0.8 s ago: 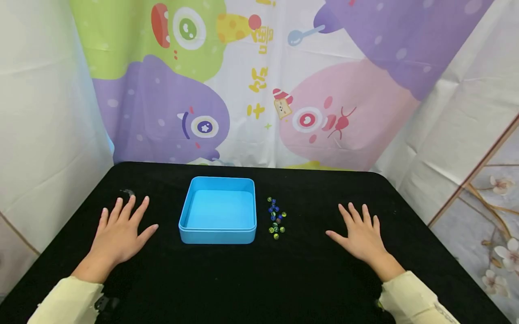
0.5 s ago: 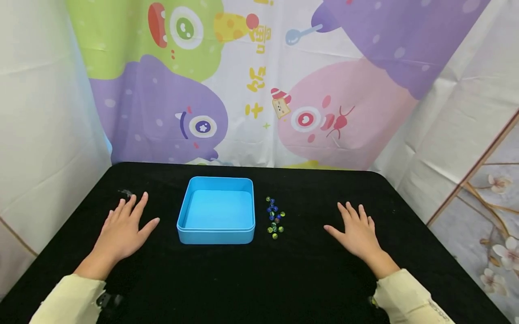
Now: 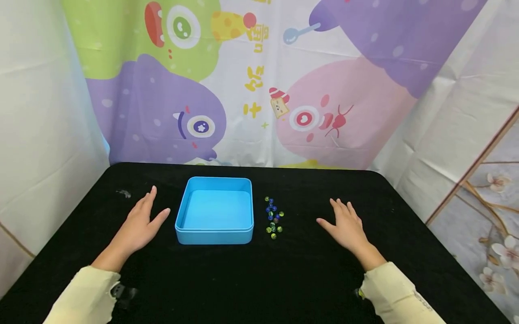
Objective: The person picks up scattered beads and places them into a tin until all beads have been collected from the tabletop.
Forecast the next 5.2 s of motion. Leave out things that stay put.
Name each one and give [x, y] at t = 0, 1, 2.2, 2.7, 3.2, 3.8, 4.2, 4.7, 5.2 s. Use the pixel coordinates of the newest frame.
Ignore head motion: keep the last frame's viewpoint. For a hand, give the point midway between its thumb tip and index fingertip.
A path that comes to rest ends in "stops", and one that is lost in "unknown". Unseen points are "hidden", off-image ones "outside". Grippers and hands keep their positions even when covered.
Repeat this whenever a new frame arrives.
green glass bead: [281, 214] [281, 214] [281, 214] [282, 214] [282, 209] [280, 204] [276, 198] hidden hidden
left hand: [164, 194] [186, 200] [185, 202] unknown
right hand: [319, 206] [295, 196] [278, 210] [276, 213] [278, 206] [277, 200] [274, 195] [265, 189] [255, 186]

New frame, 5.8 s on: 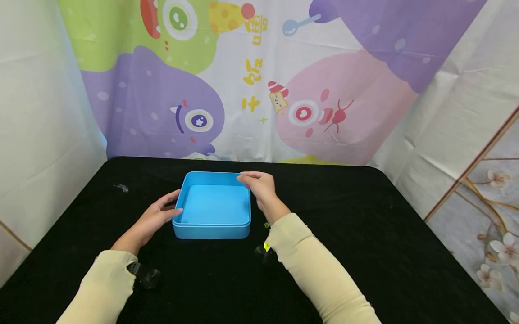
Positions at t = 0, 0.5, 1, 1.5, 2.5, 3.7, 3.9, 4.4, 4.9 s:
green glass bead: [277, 224] [277, 224] [277, 224] [277, 224] [277, 224] [277, 224] [278, 224] [276, 223] [277, 214]
right hand: [238, 175] [225, 174] [228, 176] [239, 181] [260, 191] [272, 215] [273, 219] [273, 221] [273, 212]

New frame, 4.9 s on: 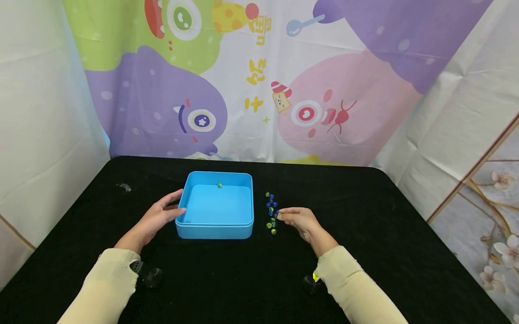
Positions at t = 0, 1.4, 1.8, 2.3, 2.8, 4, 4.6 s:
green glass bead: [279, 214] [275, 188] [268, 183] hidden hidden [206, 215] [206, 215]
right hand: [275, 212] [271, 186] [264, 181] [251, 178] [236, 178] [228, 169] [240, 174]

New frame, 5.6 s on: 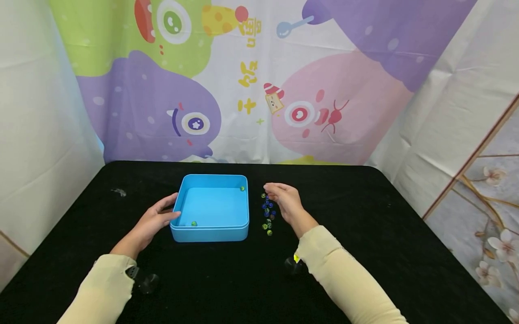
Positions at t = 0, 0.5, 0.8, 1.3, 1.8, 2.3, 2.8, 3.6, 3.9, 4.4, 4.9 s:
blue glass bead: [273, 213] [273, 213] [273, 213] [273, 213] [273, 212] [273, 207] [270, 200] hidden hidden hidden hidden
right hand: [263, 184] [270, 194] [273, 198] [271, 206] [269, 210] [270, 204] [268, 195] [251, 182] [242, 181] [229, 179] [221, 178]

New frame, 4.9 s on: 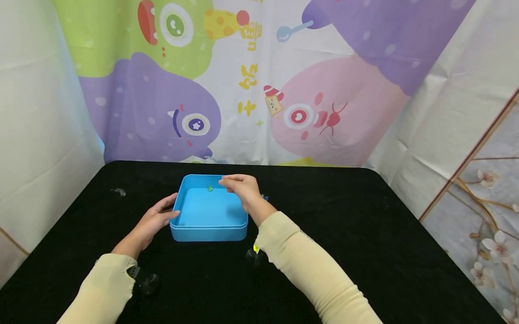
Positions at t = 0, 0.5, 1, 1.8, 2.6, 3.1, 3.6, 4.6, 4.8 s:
right hand: [221, 179] [215, 177] [216, 177] [228, 178] [253, 189] [263, 197] [265, 207] [264, 212] [266, 207]

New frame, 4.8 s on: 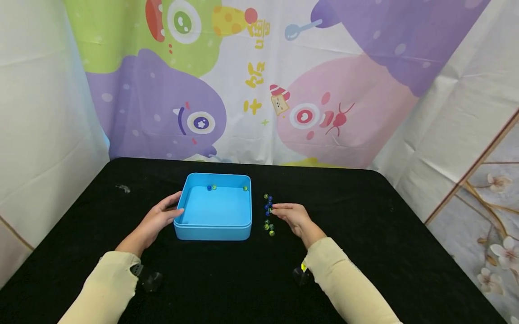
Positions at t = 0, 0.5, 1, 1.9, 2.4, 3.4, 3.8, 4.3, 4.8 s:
dark glass bead: [272, 209] [270, 202] hidden hidden hidden [209, 217] [209, 217] [209, 217] hidden
right hand: [270, 207] [267, 200] [261, 192] [240, 185] [228, 180] [230, 174] [243, 180] [254, 190] [264, 202]

